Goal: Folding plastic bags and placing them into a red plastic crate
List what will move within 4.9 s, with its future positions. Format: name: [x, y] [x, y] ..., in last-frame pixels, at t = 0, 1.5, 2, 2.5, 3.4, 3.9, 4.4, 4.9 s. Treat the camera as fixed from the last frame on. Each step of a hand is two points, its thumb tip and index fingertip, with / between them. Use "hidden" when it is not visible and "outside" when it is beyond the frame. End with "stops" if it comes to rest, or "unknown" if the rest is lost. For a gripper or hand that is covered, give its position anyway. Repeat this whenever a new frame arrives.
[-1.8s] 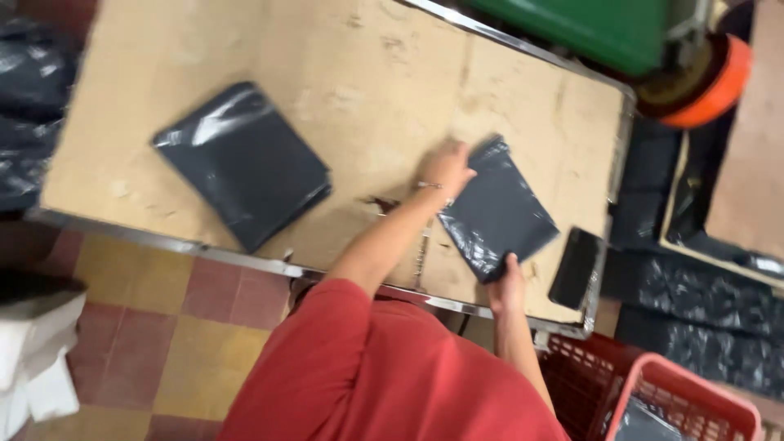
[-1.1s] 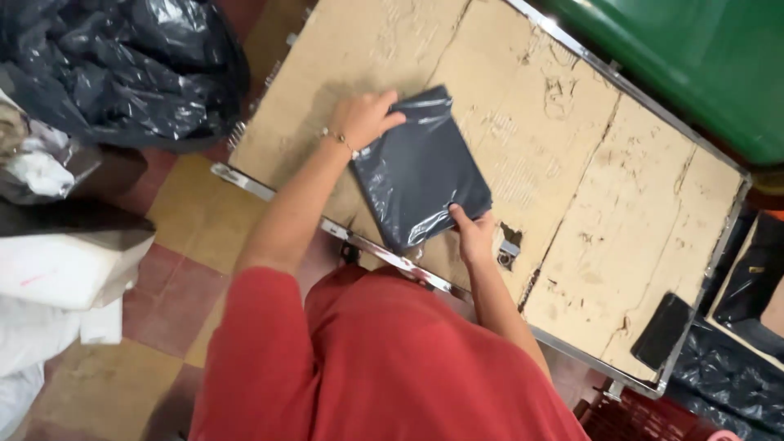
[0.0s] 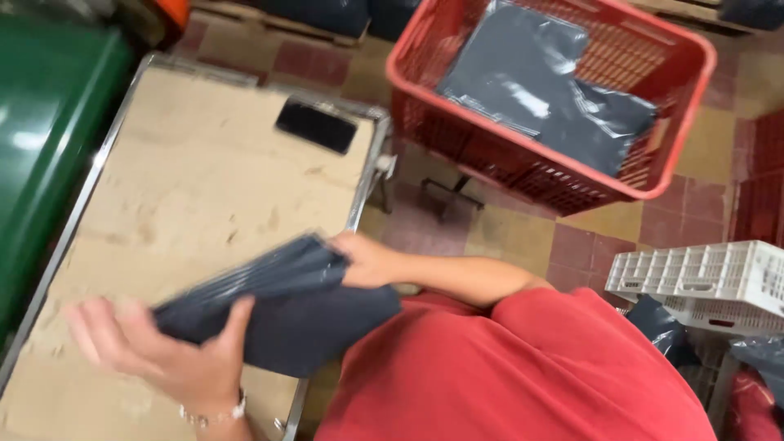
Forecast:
folded black plastic bag: [288, 312] [524, 53] [458, 61] hidden hidden hidden hidden hidden
left hand: [244, 300]/[141, 296] [461, 99]/[462, 80] [160, 298]/[157, 294] outside/[20, 402] outside outside outside outside
right hand: [321, 271]/[310, 270] [458, 42]/outside [279, 137]/[269, 125] [96, 209]/[98, 224] [214, 368]/[193, 347] outside [124, 346]/[152, 332] [215, 355]/[221, 339]

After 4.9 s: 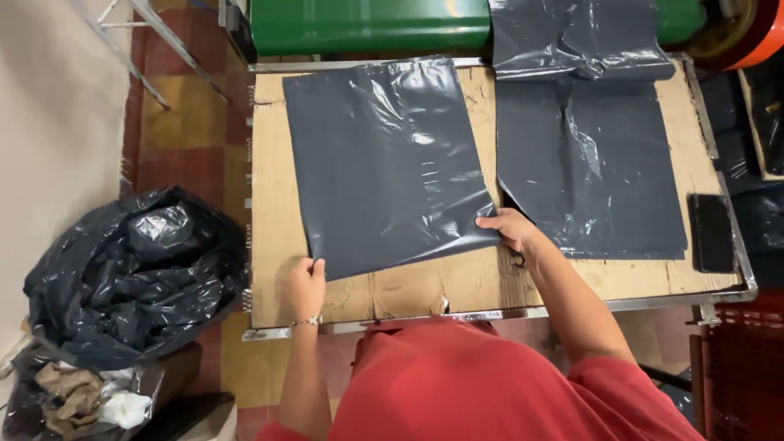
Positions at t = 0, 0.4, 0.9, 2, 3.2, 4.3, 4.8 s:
black plastic bag: [390, 168] [393, 162] [395, 154] [403, 205] [427, 233] [387, 238] [387, 238]
black plastic bag: [588, 129] [588, 129] [588, 129] [588, 129] [588, 129] [595, 128] [631, 131]
left hand: [322, 262]/[319, 270] [415, 215]/[398, 186] [431, 200]/[418, 173] [348, 253]/[336, 226] [374, 226]/[368, 224] [611, 270]/[602, 212] [541, 248]/[560, 228]
right hand: [475, 222]/[478, 218] [469, 160]/[494, 145] [438, 88]/[451, 79] [490, 246]/[477, 223] [457, 267]/[449, 275] [647, 207]/[672, 185] [751, 198]/[749, 178]

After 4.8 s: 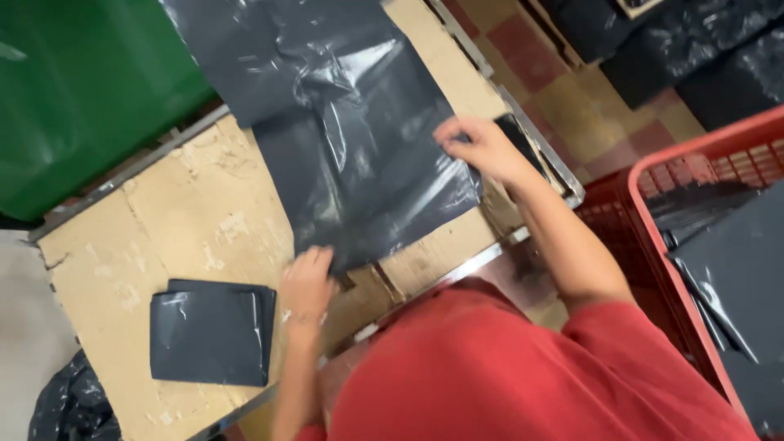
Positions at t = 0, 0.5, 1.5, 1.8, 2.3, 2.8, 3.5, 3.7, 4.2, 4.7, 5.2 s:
black plastic bag: [343, 129] [384, 236] [355, 152] [374, 176] [362, 180] [365, 174] [389, 213] [393, 222] [386, 213] [409, 227] [447, 206]
left hand: [327, 281]/[331, 255] [232, 395]/[251, 376] [313, 260]/[295, 266] [307, 274]/[294, 273] [359, 252]/[332, 228] [350, 194]/[323, 167] [250, 187]/[296, 180] [248, 214]/[279, 206] [333, 270]/[312, 249] [410, 299]/[404, 300] [379, 204]/[371, 212]
right hand: [452, 151]/[439, 133] [543, 250]/[531, 242] [411, 142]/[430, 114] [451, 180]/[453, 142] [396, 231]/[383, 207] [374, 102]/[383, 72] [386, 125]/[389, 113] [431, 177]/[433, 169] [424, 195]/[418, 189] [405, 295]/[392, 279] [475, 232]/[469, 232]

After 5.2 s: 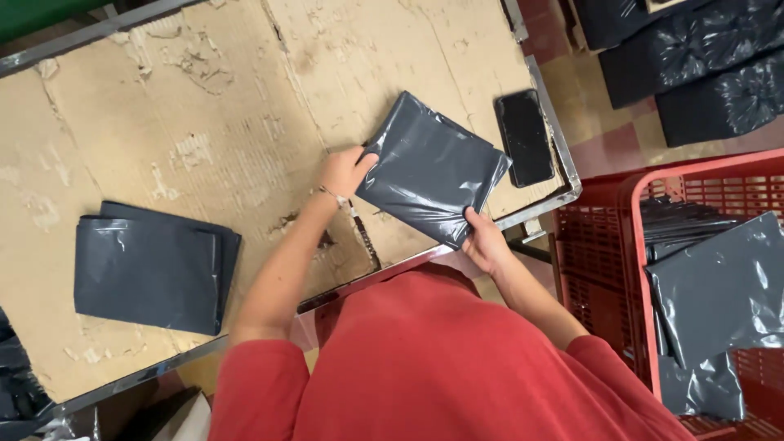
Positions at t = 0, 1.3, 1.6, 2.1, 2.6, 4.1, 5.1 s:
black plastic bag: [432, 169] [164, 340] [46, 303] [62, 313] [102, 296] [746, 439] outside
left hand: [375, 158]/[362, 164] [87, 258]/[70, 265] [54, 285]/[63, 267] [96, 272]/[48, 257] [123, 235]/[106, 221] [644, 411]/[630, 391] [413, 279]/[414, 281]
right hand: [467, 207]/[460, 205] [235, 295]/[237, 267] [206, 250]/[210, 234] [199, 292]/[198, 258] [143, 343]/[143, 290] [702, 409]/[742, 397] [548, 329]/[545, 320]

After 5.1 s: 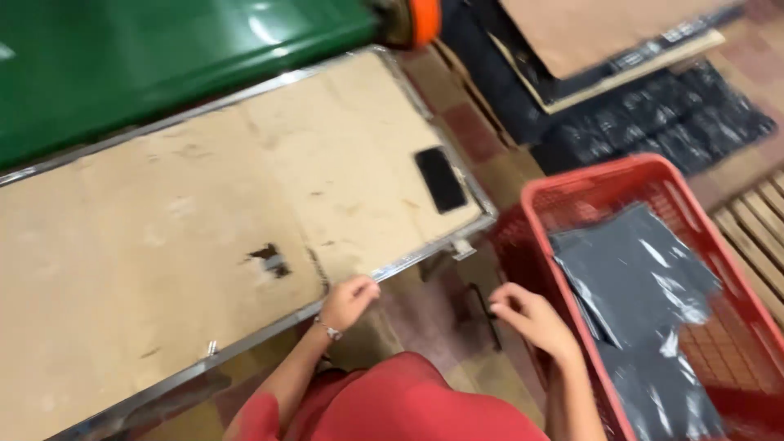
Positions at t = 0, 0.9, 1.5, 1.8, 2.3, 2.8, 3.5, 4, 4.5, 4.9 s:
black plastic bag: hidden [19, 46] [21, 183] [13, 317] [46, 290] [110, 258] [103, 249] [94, 247] [107, 239] [136, 247]
left hand: [377, 289]/[379, 293] [48, 153]/[95, 155] [66, 318]/[93, 318] outside outside [80, 371]/[71, 383] [78, 379]/[63, 378] [86, 357]/[59, 346] [124, 273]/[91, 252] [123, 260]/[111, 251]
right hand: [495, 309]/[492, 305] [270, 77]/[281, 100] [284, 281]/[284, 280] [193, 311]/[186, 287] [206, 254]/[212, 250] [220, 245]/[228, 241] [250, 271]/[249, 253] [209, 279]/[209, 250] [141, 238]/[132, 213] [175, 172]/[173, 134]

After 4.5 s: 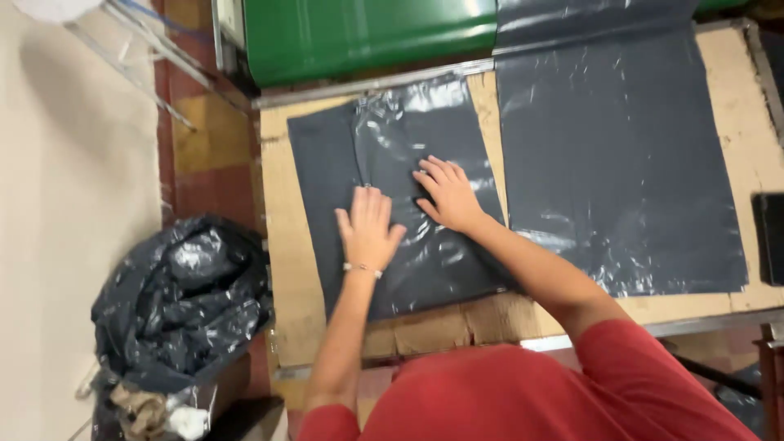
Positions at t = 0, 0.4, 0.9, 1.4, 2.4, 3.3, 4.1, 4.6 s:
black plastic bag: [398, 196] [403, 203] [408, 249] [412, 251] [420, 291] [382, 273] stops
black plastic bag: [612, 147] [612, 147] [612, 147] [612, 147] [612, 147] [589, 182] [634, 152] [635, 154]
left hand: [397, 231]/[377, 202] [404, 220]/[393, 207] [274, 206]/[303, 203] [380, 226]/[358, 205] [393, 302]/[396, 307] [518, 295]/[510, 262] [612, 306]/[592, 261] [621, 307]/[594, 266]
right hand: [419, 200]/[418, 172] [434, 122]/[447, 79] [477, 231]/[478, 232] [455, 247]/[443, 233] [432, 353]/[421, 342] [692, 245]/[722, 243] [718, 226]/[754, 194] [703, 234]/[720, 236]

